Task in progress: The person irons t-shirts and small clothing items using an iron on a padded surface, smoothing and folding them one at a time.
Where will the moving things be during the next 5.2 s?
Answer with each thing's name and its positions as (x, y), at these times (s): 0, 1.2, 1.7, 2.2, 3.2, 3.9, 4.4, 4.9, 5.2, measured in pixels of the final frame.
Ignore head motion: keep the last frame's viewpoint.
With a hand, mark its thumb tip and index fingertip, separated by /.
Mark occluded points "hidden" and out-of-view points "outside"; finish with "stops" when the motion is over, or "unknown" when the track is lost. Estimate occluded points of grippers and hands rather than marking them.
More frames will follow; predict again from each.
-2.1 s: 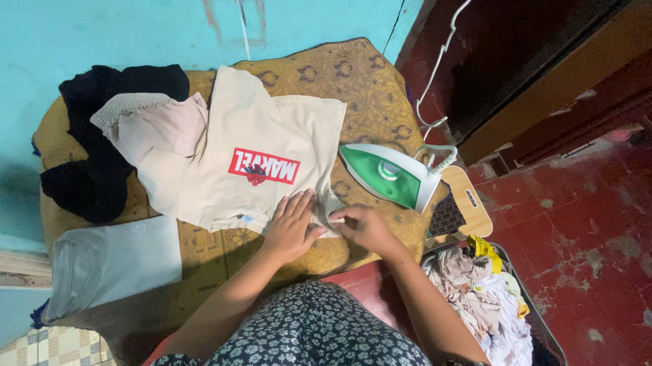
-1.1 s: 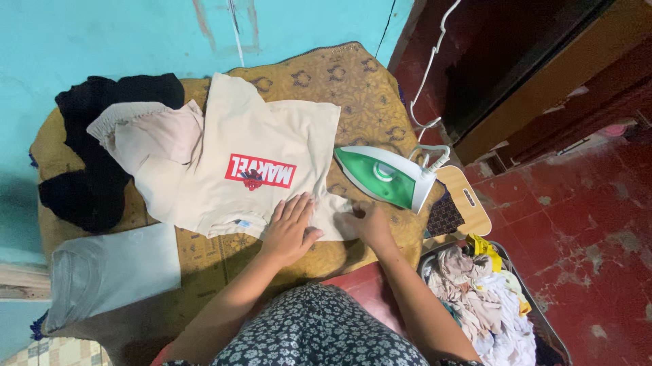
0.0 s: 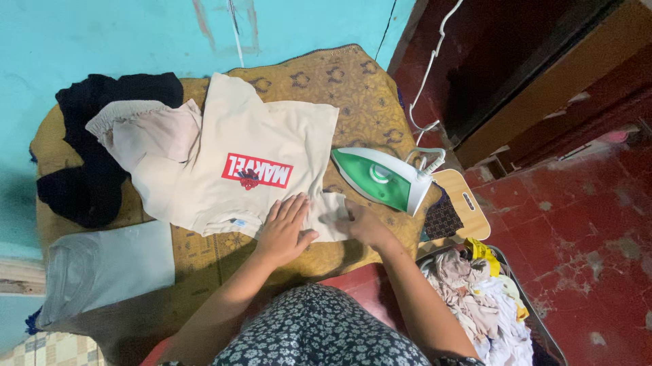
cream Marvel t-shirt: (257, 160) (263, 163) (258, 164) (260, 163) (263, 163) (267, 164) (269, 164) (271, 177) (334, 271)
green and white iron: (384, 178) (382, 177) (361, 190) (346, 221) (357, 202) (366, 214) (374, 201) (403, 176) (403, 176)
left hand: (315, 234)/(305, 201) (333, 243)/(328, 224) (275, 236)/(266, 241) (270, 241)/(265, 243) (310, 255)/(312, 247) (281, 238)/(278, 234) (278, 246)/(274, 232) (274, 237)/(269, 237) (283, 295)/(284, 280)
right hand: (334, 226)/(340, 217) (374, 146)/(382, 144) (354, 191)/(367, 175) (335, 229)/(337, 204) (343, 201)/(354, 181) (362, 224)/(358, 202) (358, 202)/(371, 184) (336, 253)/(329, 219) (372, 237)/(364, 225)

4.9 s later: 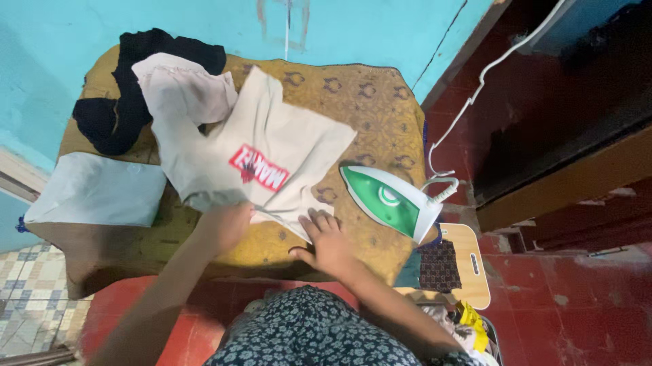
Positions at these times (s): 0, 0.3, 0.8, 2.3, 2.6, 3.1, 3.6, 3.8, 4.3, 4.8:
cream Marvel t-shirt: (260, 158) (272, 254) (249, 225) (225, 231) (225, 220) (229, 217) (137, 88) (99, 94) (221, 165) (206, 32)
green and white iron: (393, 201) (393, 201) (393, 201) (246, 155) (271, 168) (342, 173) stops
left hand: (249, 218)/(245, 217) (218, 260)/(229, 249) (244, 172)/(238, 173) (216, 173)/(218, 173) (212, 171)/(211, 168) (272, 166)/(267, 156) outside/(57, 1) outside outside/(27, 18) outside
right hand: (298, 251)/(302, 217) (334, 245)/(331, 232) (289, 203)/(293, 178) (248, 151)/(268, 147) (283, 159)/(301, 157) (301, 195)/(318, 182) (280, 218)/(286, 198) (331, 190)/(344, 176) (402, 143)/(404, 130) (420, 109)/(424, 107)

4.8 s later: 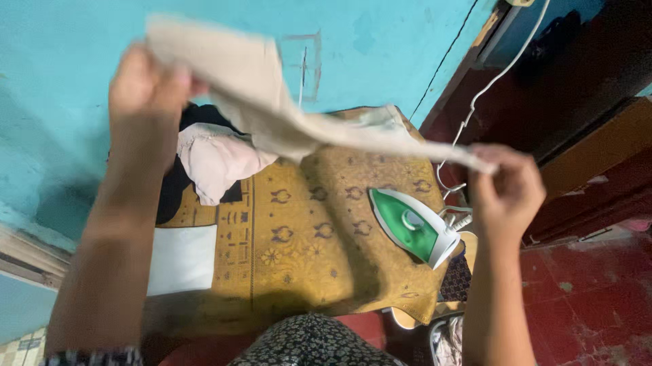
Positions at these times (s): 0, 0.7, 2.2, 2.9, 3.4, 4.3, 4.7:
cream Marvel t-shirt: (290, 122) (308, 220) (301, 219) (304, 214) (303, 207) (301, 229) (299, 230)
green and white iron: (415, 226) (415, 226) (331, 250) (315, 246) (263, 246) (323, 241) (362, 218)
left hand: (189, 82)/(186, 66) (239, 306)/(246, 297) (243, 243)/(219, 232) (280, 290)/(279, 287) (241, 286)/(235, 280) (274, 202)/(268, 181) (274, 187)/(273, 178)
right hand: (473, 163)/(479, 161) (390, 276)/(391, 263) (324, 271)/(332, 249) (315, 262)/(320, 241) (252, 254)/(265, 233) (323, 241)/(331, 222) (361, 209)/(369, 195)

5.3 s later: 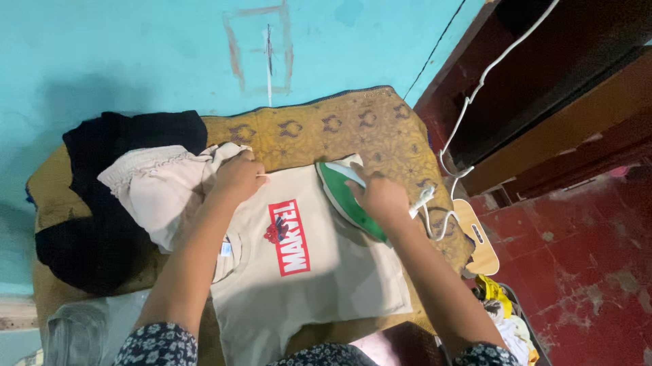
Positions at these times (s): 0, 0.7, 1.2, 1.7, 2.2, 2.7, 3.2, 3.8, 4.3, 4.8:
cream Marvel t-shirt: (301, 242) (293, 245) (288, 247) (290, 243) (293, 239) (316, 258) (323, 270) (309, 201) (311, 285) (310, 283)
green and white iron: (357, 201) (264, 208) (261, 222) (357, 219) (401, 220) (451, 240) (451, 240) (451, 240) (451, 240) (423, 219)
left hand: (268, 177)/(259, 174) (217, 169)/(200, 158) (209, 161)/(200, 155) (326, 290)/(324, 268) (365, 305)/(371, 295) (382, 312)/(376, 292) (103, 281)/(90, 270) (162, 318)/(165, 302) outside (339, 353)/(337, 343)
right hand: (350, 182)/(357, 162) (245, 213)/(262, 190) (247, 227)/(264, 205) (344, 208)/(367, 199) (381, 191)/(402, 186) (362, 278)/(362, 242) (472, 189)/(465, 180) (482, 198)/(480, 198) (424, 303)/(414, 302) (415, 210)/(417, 185)

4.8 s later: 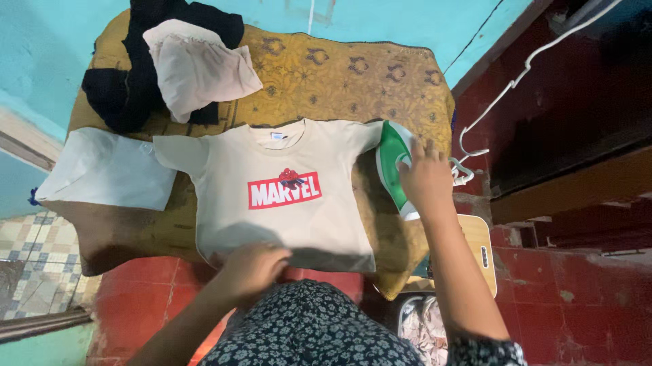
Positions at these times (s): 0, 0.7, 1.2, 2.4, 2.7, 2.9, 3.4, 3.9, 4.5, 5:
cream Marvel t-shirt: (283, 198) (281, 196) (280, 202) (293, 195) (290, 184) (288, 190) (273, 191) (278, 199) (276, 204) (284, 206)
green and white iron: (403, 171) (416, 180) (416, 180) (416, 180) (416, 180) (416, 180) (416, 180) (402, 169) (324, 144) (293, 143)
left hand: (283, 264)/(286, 258) (306, 127)/(298, 115) (331, 137)/(326, 130) (368, 130)/(368, 114) (346, 206)/(355, 202) (347, 217)/(351, 215) (320, 207)/(321, 189) (239, 130)/(232, 127) (236, 137)/(227, 133) (231, 138)/(226, 139)
right hand: (402, 165)/(412, 141) (330, 180)/(346, 177) (341, 185)/(351, 186) (351, 178)/(357, 168) (365, 176)/(369, 169) (356, 169)/(361, 165) (334, 177)/(349, 150) (395, 150)/(414, 151) (309, 142)/(328, 131) (273, 146)/(290, 127)

